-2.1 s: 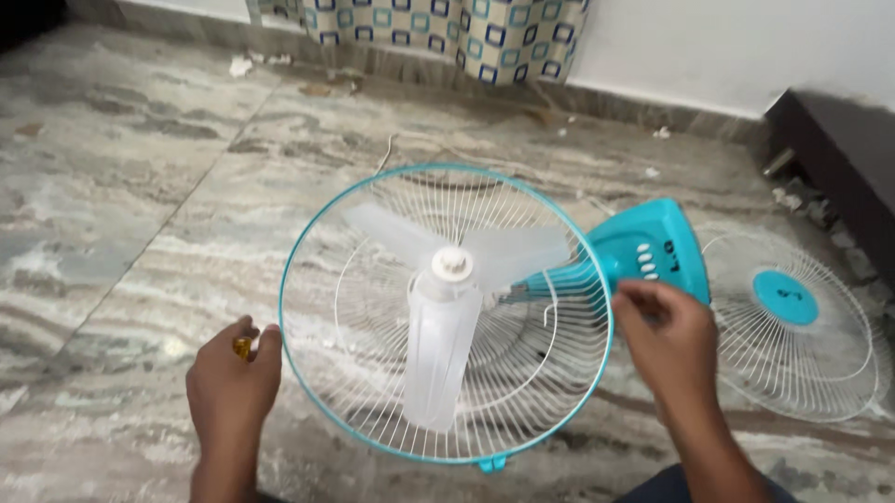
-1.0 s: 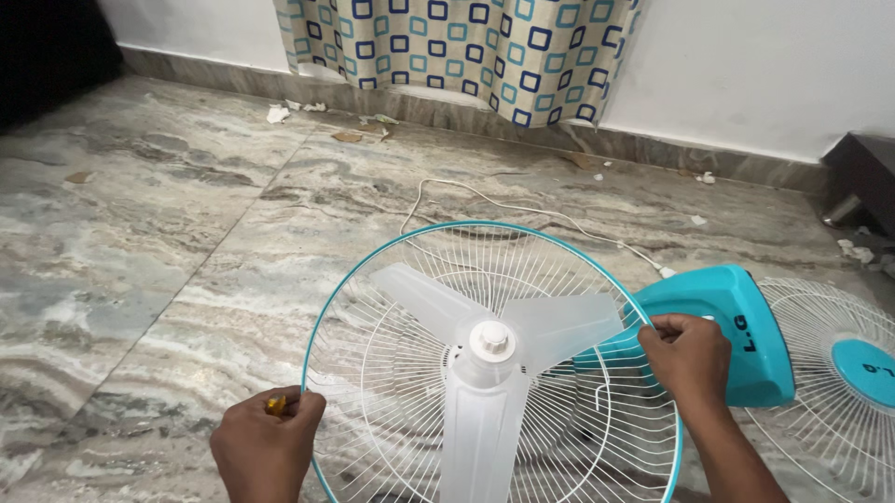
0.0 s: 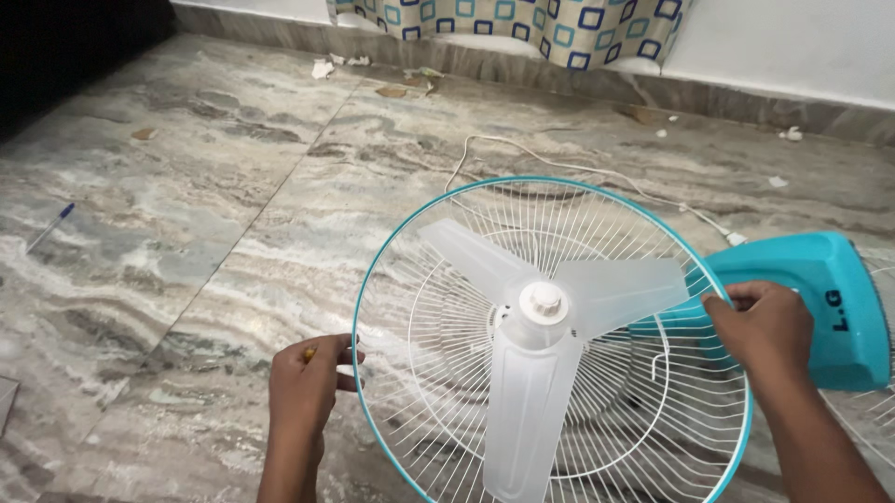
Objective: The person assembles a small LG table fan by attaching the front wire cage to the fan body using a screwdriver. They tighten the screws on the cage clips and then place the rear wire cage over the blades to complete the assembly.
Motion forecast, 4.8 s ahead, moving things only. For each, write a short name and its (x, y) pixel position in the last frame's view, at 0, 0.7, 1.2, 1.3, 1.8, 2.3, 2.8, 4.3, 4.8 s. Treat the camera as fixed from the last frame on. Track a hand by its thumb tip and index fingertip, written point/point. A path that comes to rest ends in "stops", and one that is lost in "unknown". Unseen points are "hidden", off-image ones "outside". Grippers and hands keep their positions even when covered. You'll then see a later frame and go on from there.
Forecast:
yellow screwdriver: (308, 355) (314, 355) (310, 363) (309, 365) (317, 378) (303, 383) (296, 382) hidden hidden
left hand: (338, 341)/(355, 341) (351, 348)/(360, 343) (346, 354)/(352, 345) (347, 355)/(352, 347) (365, 388)/(355, 362) (359, 378)/(343, 357) (355, 375)/(340, 351) unknown
right hand: (706, 299)/(723, 299) (716, 308)/(736, 312) (714, 314)/(728, 305) (673, 336)/(678, 325) outside outside outside outside (726, 425)/(736, 400)

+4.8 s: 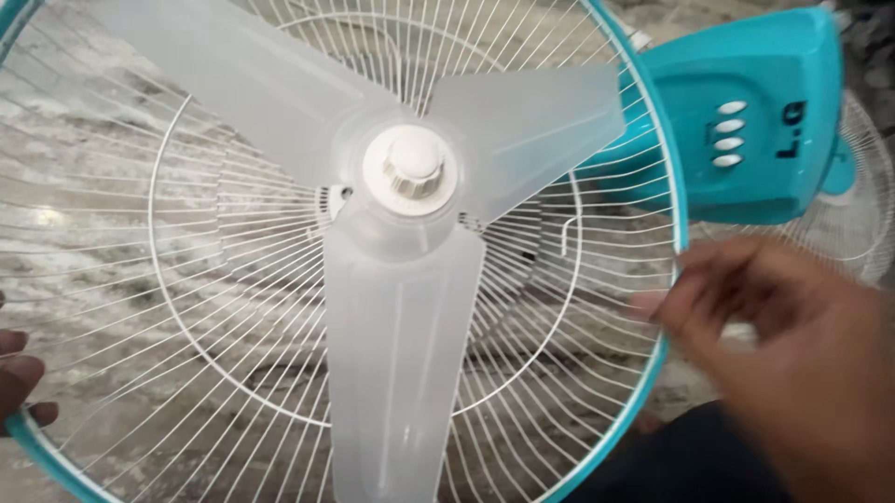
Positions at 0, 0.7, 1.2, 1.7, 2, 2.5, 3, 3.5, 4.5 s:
teal table fan with blades and rear cage: (433, 202) (445, 217) (444, 222) (446, 212) (451, 210) (452, 224) (459, 212) (452, 198) (433, 206)
right hand: (645, 334)/(658, 299) (681, 237)/(673, 226) (668, 243)/(675, 233) (674, 298)/(665, 304) (664, 353)/(663, 338) (666, 367)/(662, 345) (667, 362)/(670, 335) (649, 331)/(655, 330) (676, 138)/(680, 111)

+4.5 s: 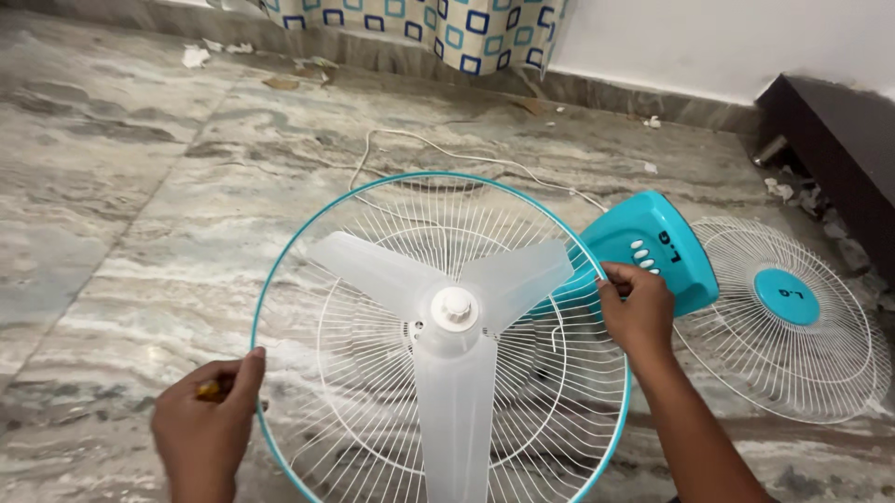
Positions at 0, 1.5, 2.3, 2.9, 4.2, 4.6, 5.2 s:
yellow screwdriver: (211, 388) (254, 333) (256, 300) (267, 290) (260, 464) (265, 473) (265, 469)
left hand: (257, 353)/(249, 364) (280, 343)/(270, 356) (279, 305)/(267, 286) (282, 297)/(271, 302) (322, 452)/(289, 403) (331, 460)/(284, 401) (319, 461)/(276, 410)
right hand: (600, 279)/(601, 264) (600, 298)/(607, 291) (573, 246)/(572, 241) (569, 248)/(571, 248) outside outside outside

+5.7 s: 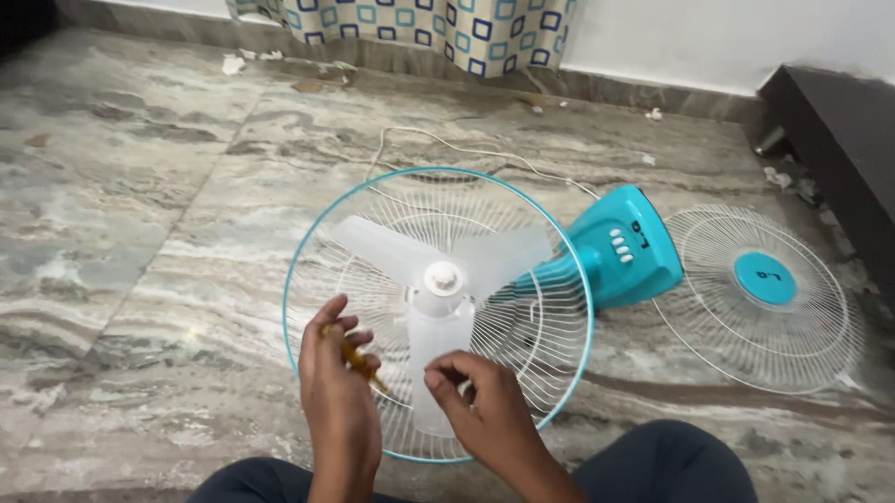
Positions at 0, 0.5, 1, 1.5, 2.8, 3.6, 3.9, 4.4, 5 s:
teal table fan with blades and rear cage: (454, 293) (454, 293) (454, 293) (466, 296) (471, 293) (462, 295) (461, 298) (477, 298) (471, 294)
yellow screwdriver: (358, 362) (451, 347) (503, 318) (652, 342) (590, 349) stops
white front wire cage with teal LG cap: (761, 288) (761, 288) (761, 288) (761, 288) (761, 288) (761, 288) (780, 297) (816, 295) (820, 332)
left hand: (341, 327)/(344, 301) (448, 323)/(437, 314) (500, 370)/(455, 332) (564, 437)/(509, 348) (583, 406)/(558, 341) (609, 408)/(608, 368) (601, 411)/(601, 364) (586, 405)/(583, 347) (569, 412)/(567, 356)
right hand: (429, 379)/(432, 375) (471, 373)/(462, 358) (509, 348)/(505, 339) (617, 327)/(615, 332) (638, 324)/(635, 325) (714, 340)/(715, 346) (734, 341)/(753, 374) (879, 352)/(890, 367) outside

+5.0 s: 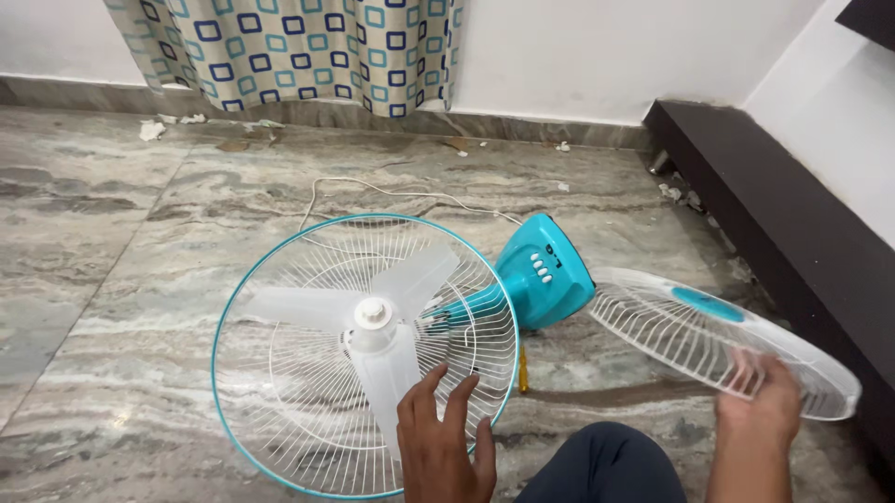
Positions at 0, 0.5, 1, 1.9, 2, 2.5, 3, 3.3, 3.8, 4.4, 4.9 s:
white front wire cage with teal LG cap: (710, 324) (706, 219) (372, 309) (343, 354) (338, 350) (323, 319) (339, 342) (338, 317) (335, 316) (338, 313) (341, 309)
left hand: (480, 426)/(472, 373) (400, 388)/(380, 359) (209, 390)/(210, 383) (116, 408)/(198, 378) (142, 413)/(193, 388) (275, 481)/(264, 435) (150, 395)/(183, 376) (208, 398)/(181, 386) (220, 387)/(178, 390) (219, 383)/(189, 377) (222, 371)/(186, 373)
right hand: (777, 354)/(769, 347) (792, 319)/(785, 300) (545, 348)/(529, 322) (538, 298)/(507, 286) (543, 285)/(498, 275) (520, 331)/(489, 310) (540, 269)/(498, 278) (503, 292)/(502, 276) (497, 290)/(492, 275) stops

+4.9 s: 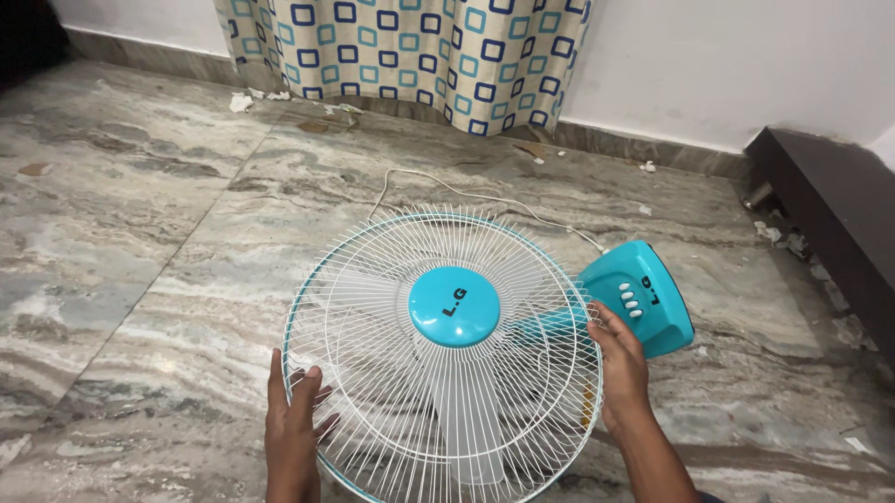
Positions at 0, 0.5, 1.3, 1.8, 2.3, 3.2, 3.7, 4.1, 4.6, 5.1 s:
white front wire cage with teal LG cap: (452, 326) (452, 327) (457, 328) (463, 329) (463, 340) (463, 338) (467, 336) (467, 327) (464, 329) (464, 322)
left hand: (315, 365)/(276, 358) (315, 361)/(276, 351) (287, 376)/(294, 363) (286, 384)/(308, 378) (291, 396)/(320, 386) (308, 404)/(326, 398) (309, 404)/(328, 400) (313, 407)/(324, 410) (316, 415)/(330, 408) (326, 417)/(338, 415)
right hand: (593, 323)/(589, 302) (594, 329)/(594, 308) (600, 334)/(596, 328) (498, 402)/(515, 360) outside/(382, 434) outside/(381, 449) outside/(416, 460) outside/(500, 436) outside/(560, 459) (542, 486)/(550, 453)

